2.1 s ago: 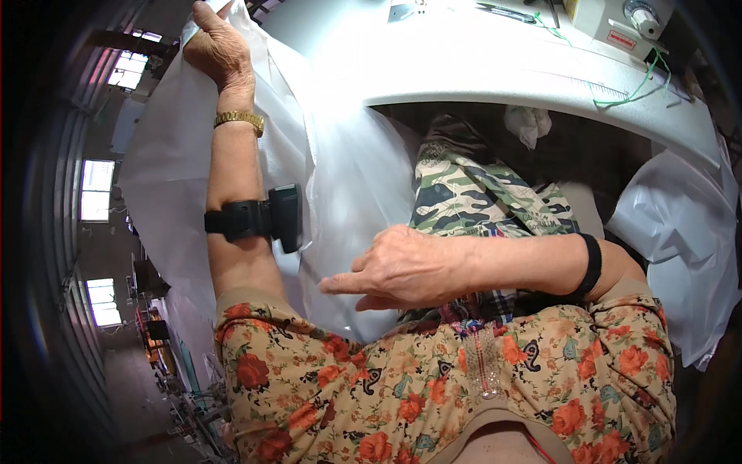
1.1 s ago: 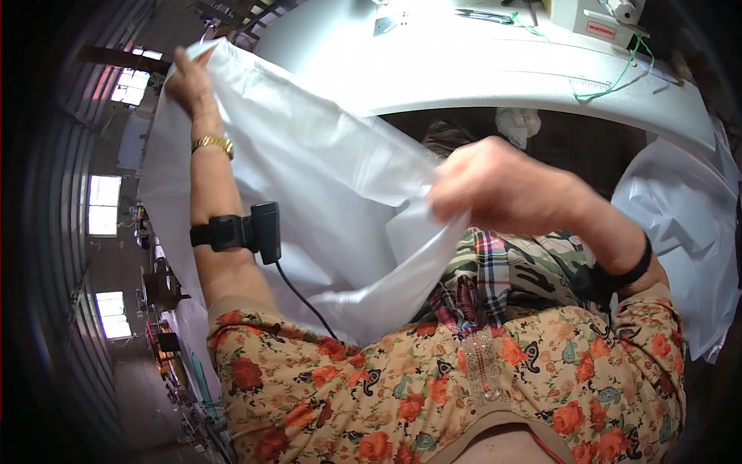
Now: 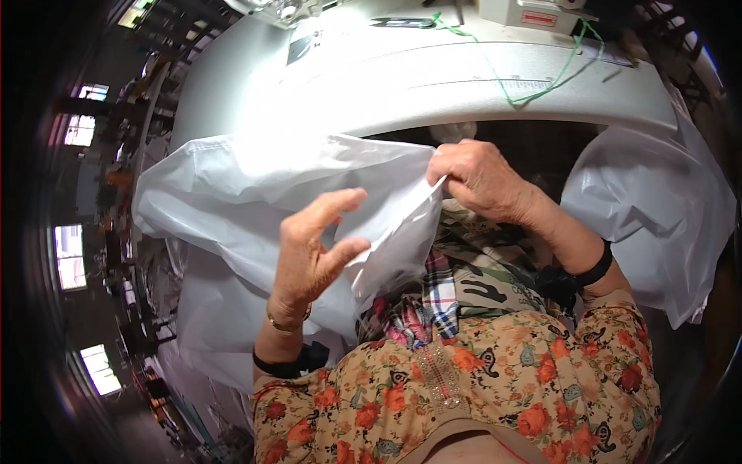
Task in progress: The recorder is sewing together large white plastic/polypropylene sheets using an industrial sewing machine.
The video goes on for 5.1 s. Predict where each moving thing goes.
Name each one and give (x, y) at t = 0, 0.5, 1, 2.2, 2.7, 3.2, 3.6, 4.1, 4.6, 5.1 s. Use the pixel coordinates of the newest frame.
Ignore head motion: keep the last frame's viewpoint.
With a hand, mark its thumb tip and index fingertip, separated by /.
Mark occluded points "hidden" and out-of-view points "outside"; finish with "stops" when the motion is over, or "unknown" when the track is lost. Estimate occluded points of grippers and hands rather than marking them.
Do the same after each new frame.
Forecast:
white woven plastic sheet with seam: (272, 215) (277, 233) (287, 222) (356, 271) (427, 244) (440, 255) (458, 280) (371, 250) (383, 272) (383, 272)
white woven plastic sheet: (649, 215) (649, 215) (649, 215) (649, 215) (649, 215) (665, 209) (656, 215) (595, 249) (595, 223) (555, 182)
left hand: (369, 243)/(354, 196) (354, 251)/(366, 246) (343, 214)/(345, 197) (391, 178)/(375, 163) (470, 191)/(463, 177) (480, 200)/(473, 193) (518, 243)/(513, 239) (505, 235)/(515, 168) (511, 291)/(539, 198) (502, 281)/(541, 261)
right hand: (446, 180)/(437, 178) (433, 157)/(419, 153) (388, 213)/(378, 175) (431, 274)/(421, 265) (607, 148)/(638, 143) (634, 163)/(633, 164) (660, 238)/(652, 231) (639, 333)/(628, 326) (647, 264)/(630, 265) (482, 193)/(488, 229)

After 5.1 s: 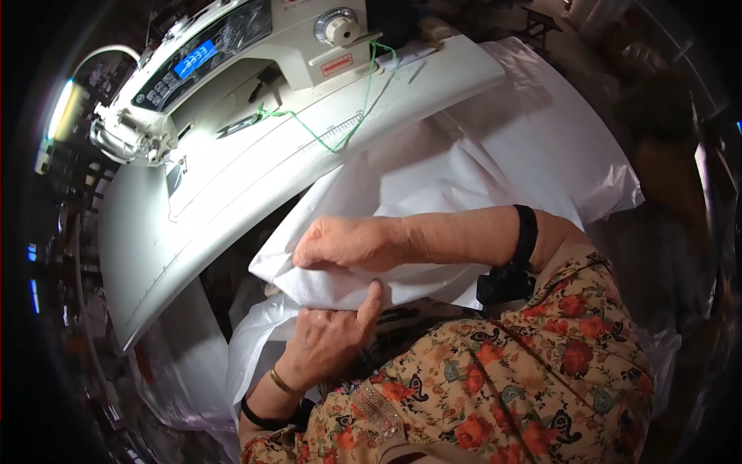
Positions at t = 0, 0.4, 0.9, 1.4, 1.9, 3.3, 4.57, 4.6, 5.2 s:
white woven plastic sheet with seam: (255, 342) (255, 342) (255, 342) (255, 342) (255, 342) (244, 355) (235, 340) (237, 337) (242, 324)
white woven plastic sheet: (417, 197) (301, 284) (188, 331) (241, 334) (252, 337) (85, 387) hidden hidden hidden
left hand: (362, 312)/(380, 281) (166, 341)/(164, 327) unknown
right hand: (293, 261)/(312, 283) (365, 238)/(347, 214) (269, 356)/(267, 358) (381, 238)/(358, 227) (344, 240)/(330, 241) (230, 208)/(242, 216) (206, 238)/(206, 242) (212, 248)/(212, 253) (235, 268)/(209, 256)

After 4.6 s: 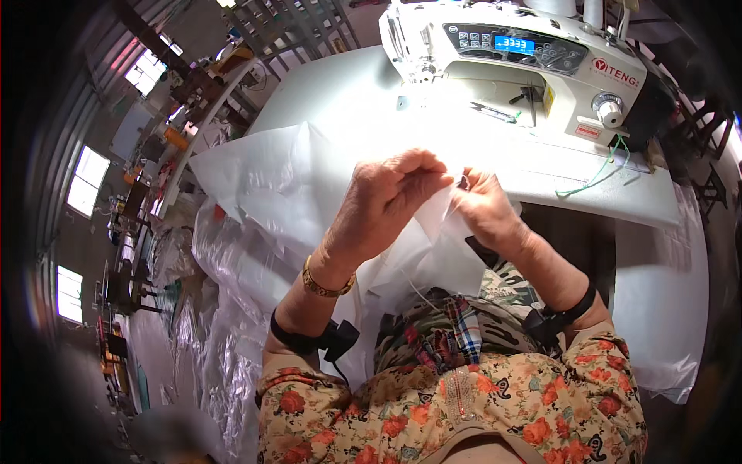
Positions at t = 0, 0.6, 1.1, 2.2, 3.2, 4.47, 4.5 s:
white woven plastic sheet with seam: (400, 261) (403, 252) (394, 254) (360, 236) (388, 246) (383, 217) (384, 216)
white woven plastic sheet: (278, 183) (282, 182) (278, 183) (227, 168) (246, 190) (271, 161) (272, 160)
left hand: (449, 182)/(438, 176) (439, 191)/(429, 185) (436, 195)/(423, 174) (352, 151)/(336, 148) (427, 177)/(426, 148) (385, 100)/(389, 97) (384, 101)/(386, 100)
right hand: (438, 185)/(430, 188) (444, 214)/(429, 188) (461, 185)/(451, 187) (544, 183)/(525, 183) (456, 164)/(445, 174) (411, 225)/(413, 227) (415, 225)/(418, 225)

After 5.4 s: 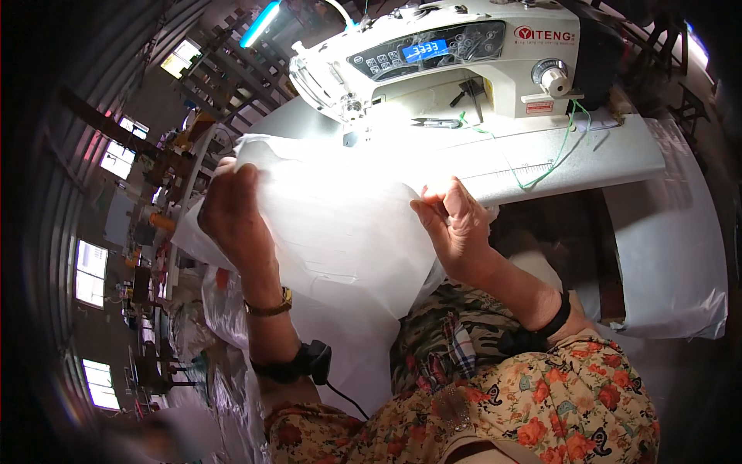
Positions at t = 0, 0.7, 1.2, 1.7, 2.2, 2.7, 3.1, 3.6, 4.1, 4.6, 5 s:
white woven plastic sheet with seam: (342, 249) (345, 248) (404, 301) (397, 303) (399, 312) (399, 314) (393, 301) (358, 270) (381, 249) (388, 233) (380, 249)
white woven plastic sheet: (197, 238) (223, 243) (281, 251) (283, 249) (289, 254) (286, 254) (283, 251) (255, 243) (263, 246) stops
left hand: (242, 166)/(247, 173) (301, 145)/(302, 164) (405, 227)/(410, 238) (410, 227)/(412, 240) (415, 221)/(417, 236) (415, 217)/(422, 238) (412, 211)/(412, 219) (371, 141)/(380, 141) (381, 133)/(384, 138) (382, 144)/(378, 154) (396, 171)/(387, 164)
right hand: (416, 204)/(434, 202) (451, 253)/(454, 258) (468, 275)/(470, 254) (423, 237)/(428, 240) (438, 242)/(437, 217) (438, 253)/(423, 225) (438, 223)/(432, 211) (388, 157)/(388, 155) (403, 164)/(391, 140) (393, 154)/(389, 150) (391, 163)/(382, 151)

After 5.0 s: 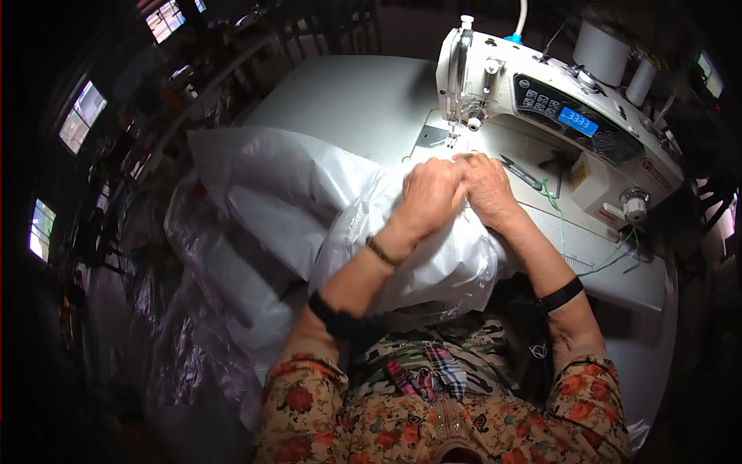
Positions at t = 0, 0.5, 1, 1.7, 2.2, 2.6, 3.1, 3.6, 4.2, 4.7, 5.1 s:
white woven plastic sheet with seam: (412, 261) (397, 252) (410, 237) (411, 228) (406, 239) (401, 234) (370, 271) (335, 268) (243, 231) (294, 275) (291, 273)
white woven plastic sheet: (278, 186) (266, 188) (273, 175) (275, 171) (275, 167) (271, 175) (229, 182) stops
left hand: (462, 192)/(454, 180) (445, 205)/(446, 165) (443, 190)/(444, 163) (444, 175)/(443, 157) (433, 184)/(440, 164) (435, 172)/(439, 160) (385, 348)/(391, 333) (307, 348)/(279, 349) (101, 250)/(78, 250) (341, 335)/(327, 327) (308, 327)/(272, 319)
right hand: (458, 181)/(456, 165) (446, 174)/(452, 165) (446, 167)/(451, 159) (466, 131)/(461, 133) (465, 129)/(461, 134) (464, 129)/(462, 135) (469, 275)/(474, 274) (392, 275)/(388, 271) (340, 281)/(326, 266) (358, 283)/(351, 276) (348, 290)/(350, 290)

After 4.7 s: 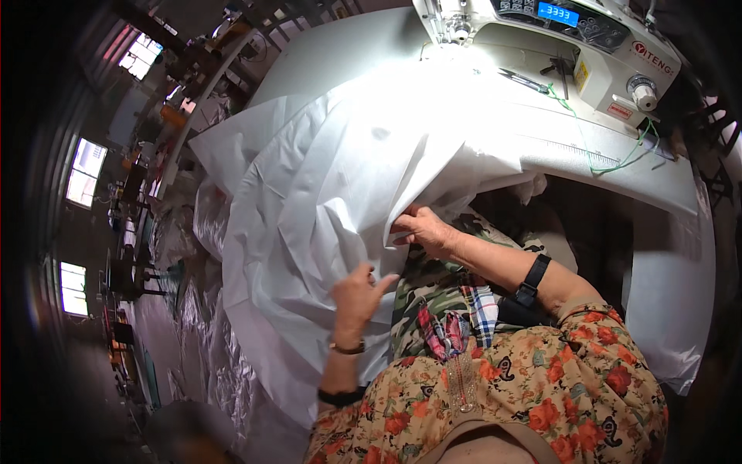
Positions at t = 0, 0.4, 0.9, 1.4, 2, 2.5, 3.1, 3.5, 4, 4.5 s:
white woven plastic sheet with seam: (325, 226) (323, 229) (333, 230) (333, 235) (349, 233) (362, 274) (365, 277) (353, 263) (344, 231) (351, 208)
white woven plastic sheet: (238, 139) (238, 139) (238, 139) (238, 139) (238, 139) (238, 139) (238, 139) (238, 139) (253, 146) (454, 168)
left hand: (382, 281)/(367, 275) (350, 283)/(313, 282) (287, 282)/(281, 276) (370, 278)/(372, 268) (289, 228)/(284, 227) (419, 310)/(410, 315) (432, 310)/(435, 302) (400, 301)/(404, 303) (334, 276)/(338, 271) (333, 278)/(337, 273)
right hand: (389, 220)/(381, 217) (382, 232)/(384, 234) (385, 306)/(373, 318) (421, 263)/(417, 266) (391, 282)/(386, 284) (454, 332)/(462, 328) (442, 348)/(446, 337) (469, 271)/(463, 263) (496, 184)/(489, 175) (491, 189)/(489, 180)

